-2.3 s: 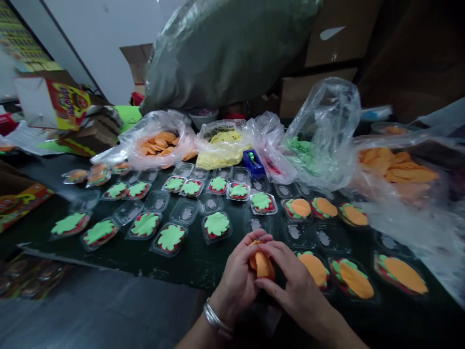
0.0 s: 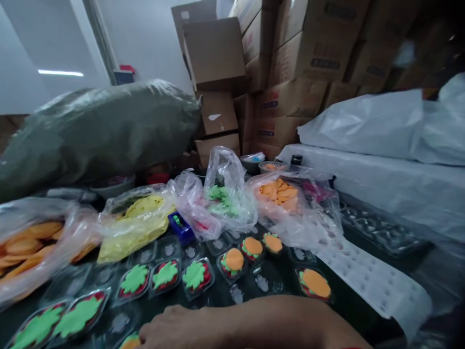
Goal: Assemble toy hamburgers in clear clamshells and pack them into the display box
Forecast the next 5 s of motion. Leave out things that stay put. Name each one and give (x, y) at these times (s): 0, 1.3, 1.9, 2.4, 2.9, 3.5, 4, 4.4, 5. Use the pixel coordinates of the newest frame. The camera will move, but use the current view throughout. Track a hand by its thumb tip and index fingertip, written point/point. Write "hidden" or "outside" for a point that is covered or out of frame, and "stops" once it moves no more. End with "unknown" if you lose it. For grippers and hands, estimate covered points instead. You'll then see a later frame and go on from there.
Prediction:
handful of orange toy buns: hidden hidden (292, 201) (222, 267) outside outside outside outside outside
orange toy bun slice: hidden hidden hidden (229, 231) (188, 266) hidden hidden hidden hidden
orange toy bun slice: hidden hidden hidden hidden hidden (135, 315) (150, 297) (151, 298) (151, 301)
orange toy bun slice: hidden hidden hidden hidden hidden hidden hidden outside (81, 327)

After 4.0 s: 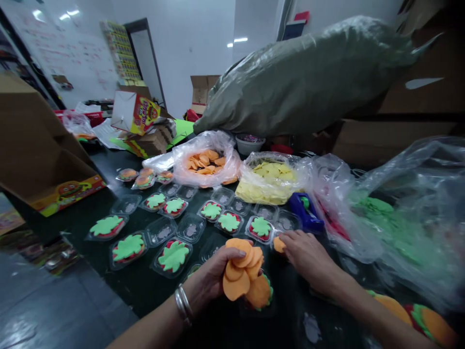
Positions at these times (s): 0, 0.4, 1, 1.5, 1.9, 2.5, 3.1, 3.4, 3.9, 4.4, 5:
handful of orange toy buns: (241, 268) (240, 272) (242, 268) (246, 265) (221, 268) (208, 277) (199, 275) (188, 280) (175, 263) (153, 315) (124, 343)
orange toy bun slice: hidden (241, 242) (249, 228) (261, 211) (258, 225) (261, 228) (265, 230) stops
orange toy bun slice: hidden hidden hidden hidden hidden (233, 215) (228, 227) stops
orange toy bun slice: hidden hidden hidden hidden hidden hidden (220, 248) (217, 207) (212, 215) stops
left hand: (247, 256)/(255, 249) (249, 258)/(256, 251) (255, 246)/(258, 244) (251, 247)/(247, 242) (228, 253)/(226, 247) (208, 258)/(216, 242) (200, 263)/(212, 244) (192, 261)/(199, 248) (169, 254)/(182, 231) (157, 288)/(170, 263) (134, 307)/(142, 294)
right hand: (280, 247)/(274, 248) (243, 243)/(243, 238) (249, 230)/(256, 228) (262, 212)/(263, 211) (261, 222)/(260, 223) (234, 218)/(231, 218) (210, 240)/(213, 240) (212, 203)/(213, 202) (193, 220)/(193, 224) (168, 262)/(176, 255) (167, 255)/(170, 252)

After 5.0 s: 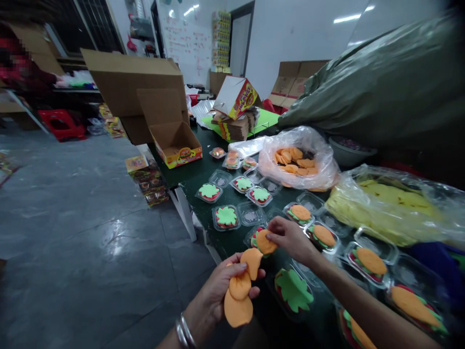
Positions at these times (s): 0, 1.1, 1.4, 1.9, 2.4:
handful of orange toy buns: (240, 289) (250, 264) hidden hidden hidden
orange toy bun slice: (251, 262) (280, 278) (289, 283) (289, 283) hidden
orange toy bun slice: (238, 308) (257, 282) (231, 227) (216, 209) hidden
orange toy bun slice: (240, 284) (248, 256) (208, 250) (196, 247) (208, 223)
left hand: (249, 266)/(249, 257) (248, 242)/(245, 229) (207, 233)/(204, 225) (195, 231)/(194, 223) (200, 215)/(203, 209)
right hand: (268, 234)/(271, 234) (259, 274)/(258, 264) (241, 228)/(240, 226) (228, 214)/(226, 218) (206, 221)/(206, 221)

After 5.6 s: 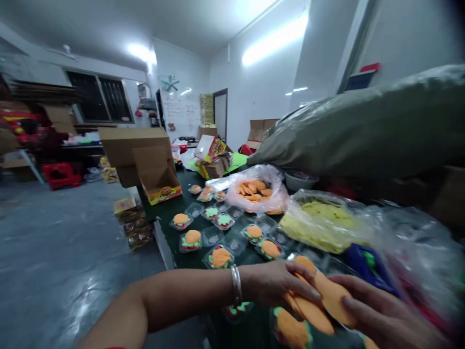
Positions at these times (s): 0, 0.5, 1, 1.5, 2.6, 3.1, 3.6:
few orange toy buns: (307, 296) (191, 230) (201, 221) (188, 227) (212, 206) (212, 211) hidden
orange toy bun slice: (337, 301) (222, 214) (218, 216) (213, 214) (218, 215) (228, 207) (218, 215)
left hand: (324, 306)/(315, 291) (199, 227)/(199, 230) (206, 220)/(209, 219) (196, 216)/(197, 215) (213, 205)/(213, 207) (211, 208)/(212, 208) unknown
right hand: (340, 292)/(326, 284) (225, 212)/(226, 213) (218, 212)/(219, 210) (214, 204)/(214, 205) (223, 219)/(223, 221) (234, 205)/(232, 205) (224, 217)/(223, 218)

